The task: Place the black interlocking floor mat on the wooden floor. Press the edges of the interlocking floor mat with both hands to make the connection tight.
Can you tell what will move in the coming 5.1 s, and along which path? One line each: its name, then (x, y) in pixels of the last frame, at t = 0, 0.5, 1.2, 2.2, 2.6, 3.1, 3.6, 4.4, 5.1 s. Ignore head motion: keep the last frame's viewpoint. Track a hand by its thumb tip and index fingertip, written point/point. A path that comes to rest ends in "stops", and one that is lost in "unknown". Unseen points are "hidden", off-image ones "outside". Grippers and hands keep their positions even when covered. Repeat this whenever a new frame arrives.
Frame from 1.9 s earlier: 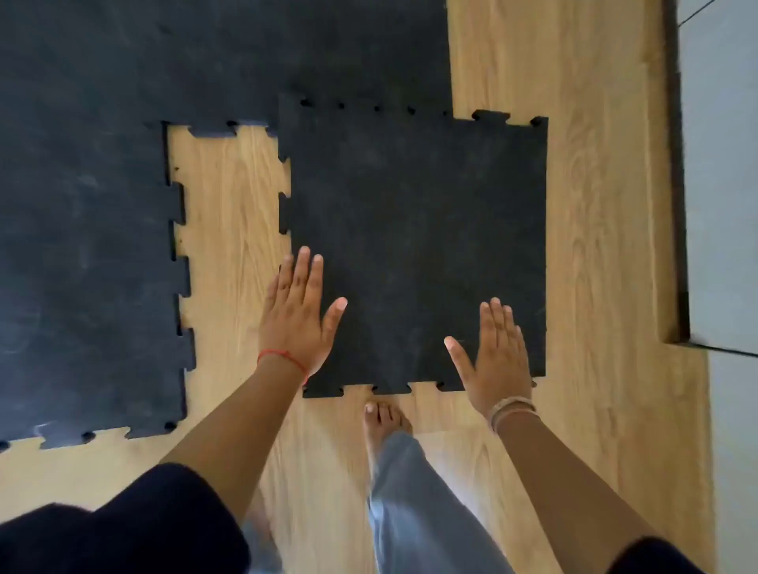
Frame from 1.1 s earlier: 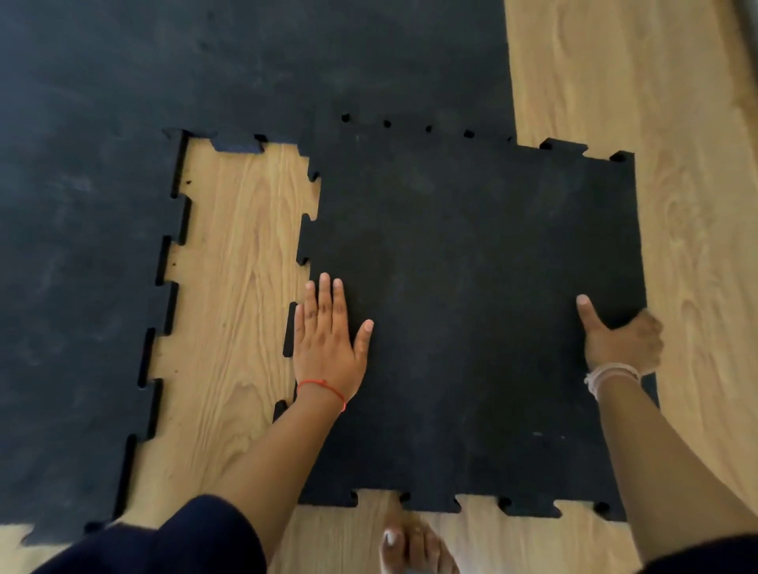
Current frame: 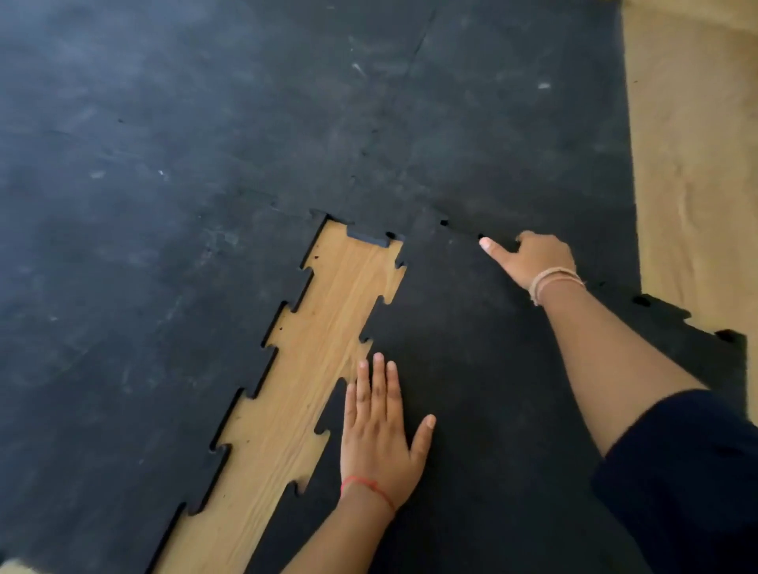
black interlocking floor mat tile: (515, 432) (488, 434) (443, 407) (384, 448) (392, 449) (416, 454) (407, 426) (368, 441) (374, 441)
left hand: (433, 410)/(384, 358) (349, 393)/(310, 391) (313, 454)/(244, 424) (252, 478)/(157, 467) (259, 500)/(176, 503) (239, 475)/(155, 452) (241, 455)/(169, 429) (164, 565)/outside (213, 528)/(177, 488)
right hand: (486, 237)/(521, 252) (470, 200)/(507, 222) (366, 246)/(409, 206) (221, 388)/(241, 352) (243, 393)/(250, 340) (331, 245)/(366, 216) (322, 190)/(375, 210) (220, 470)/(232, 390) (225, 533)/(233, 444)

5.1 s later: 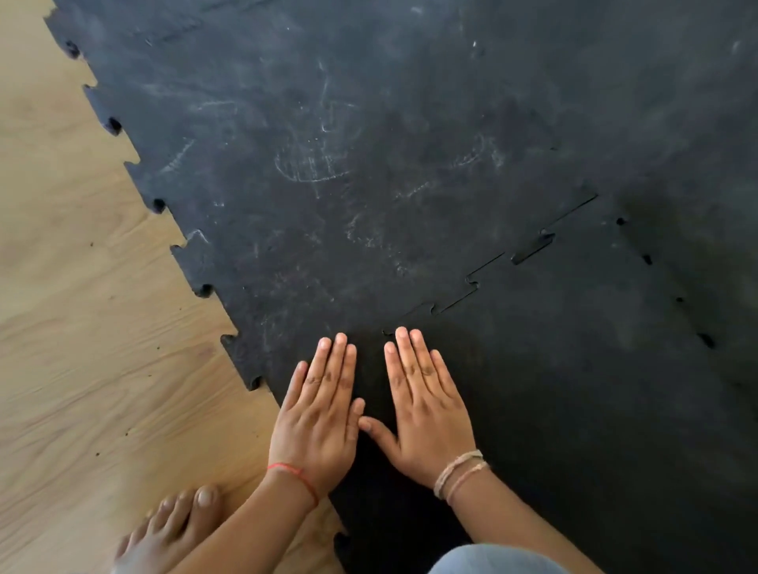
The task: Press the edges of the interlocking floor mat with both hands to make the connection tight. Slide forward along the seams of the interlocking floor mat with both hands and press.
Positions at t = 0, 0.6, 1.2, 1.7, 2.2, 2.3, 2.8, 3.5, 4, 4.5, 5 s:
black interlocking floor mat tile: (551, 450) (561, 440) (560, 453) (575, 424) (573, 427) (574, 427) (578, 432) (607, 363) (590, 398) (611, 408) (625, 405)
left hand: (354, 393)/(343, 341) (444, 369)/(446, 320) (510, 322)/(517, 269) (499, 320)/(496, 277) (501, 319)/(498, 274) (503, 319)/(500, 273) (559, 290)/(574, 238) (577, 286)/(568, 257) (564, 275)/(580, 226) (550, 282)/(618, 205) (543, 282)/(608, 206)
right hand: (363, 404)/(395, 340) (475, 353)/(520, 312) (528, 319)/(574, 277) (523, 294)/(547, 249) (533, 266)/(574, 230) (533, 264)/(573, 228) (569, 305)/(629, 278) (585, 288)/(652, 262) (558, 301)/(621, 258) (585, 292)/(633, 268) (576, 295)/(618, 274)

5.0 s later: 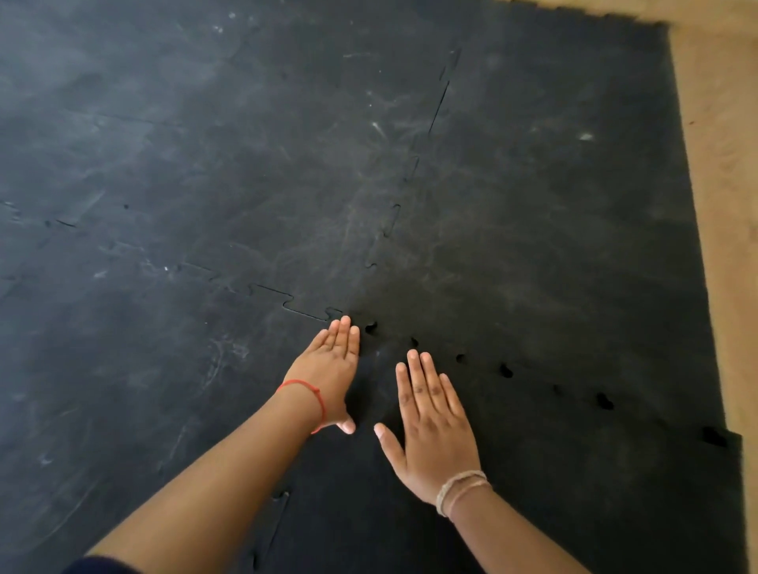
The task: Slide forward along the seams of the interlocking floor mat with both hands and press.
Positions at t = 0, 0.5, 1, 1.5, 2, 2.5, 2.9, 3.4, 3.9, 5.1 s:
black interlocking floor mat tile: (486, 497) (503, 524) (491, 472) (506, 504) (485, 462) (496, 534) (494, 517) (502, 544) (499, 540) (526, 533)
left hand: (356, 419)/(355, 318) (352, 378)/(338, 306) (348, 399)/(371, 312) (368, 390)/(362, 326) (366, 383)/(348, 335) (421, 399)/(412, 352) (426, 401)/(417, 350) (535, 435)/(532, 386) (534, 434)/(524, 378) (615, 462)/(635, 415)
right hand: (379, 421)/(404, 366) (427, 384)/(476, 336) (408, 391)/(423, 353) (394, 400)/(419, 343) (375, 412)/(374, 356) (441, 428)/(495, 380) (435, 423)/(492, 372) (531, 454)/(580, 401) (537, 458)/(582, 401) (601, 501)/(647, 478)

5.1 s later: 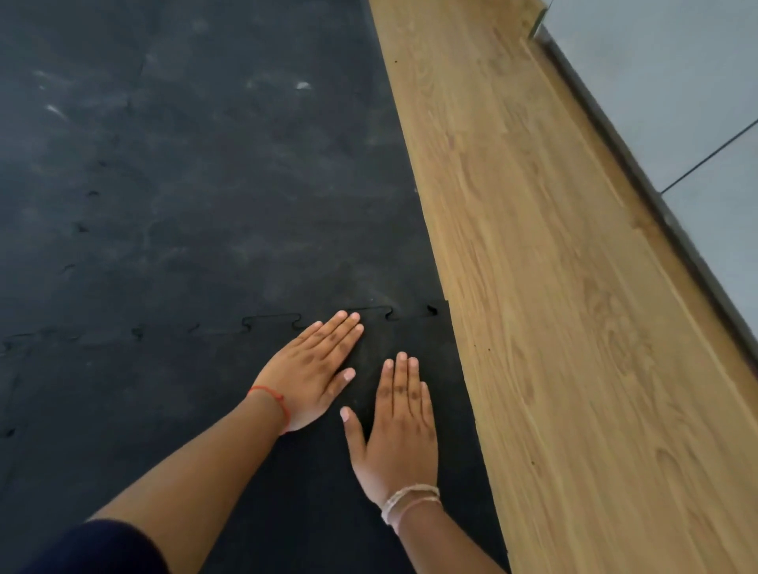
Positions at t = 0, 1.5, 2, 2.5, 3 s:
black interlocking floor mat tile: (231, 473) (227, 483) (297, 454) (230, 568) (230, 568)
left hand: (355, 365)/(359, 317) (330, 362)/(307, 311) (377, 358)/(359, 309) (341, 481)/(321, 434) (339, 465)/(318, 402)
right hand: (349, 405)/(392, 366) (358, 378)/(404, 320) (377, 379)/(432, 308) (365, 515)/(414, 454) (374, 509)/(414, 422)

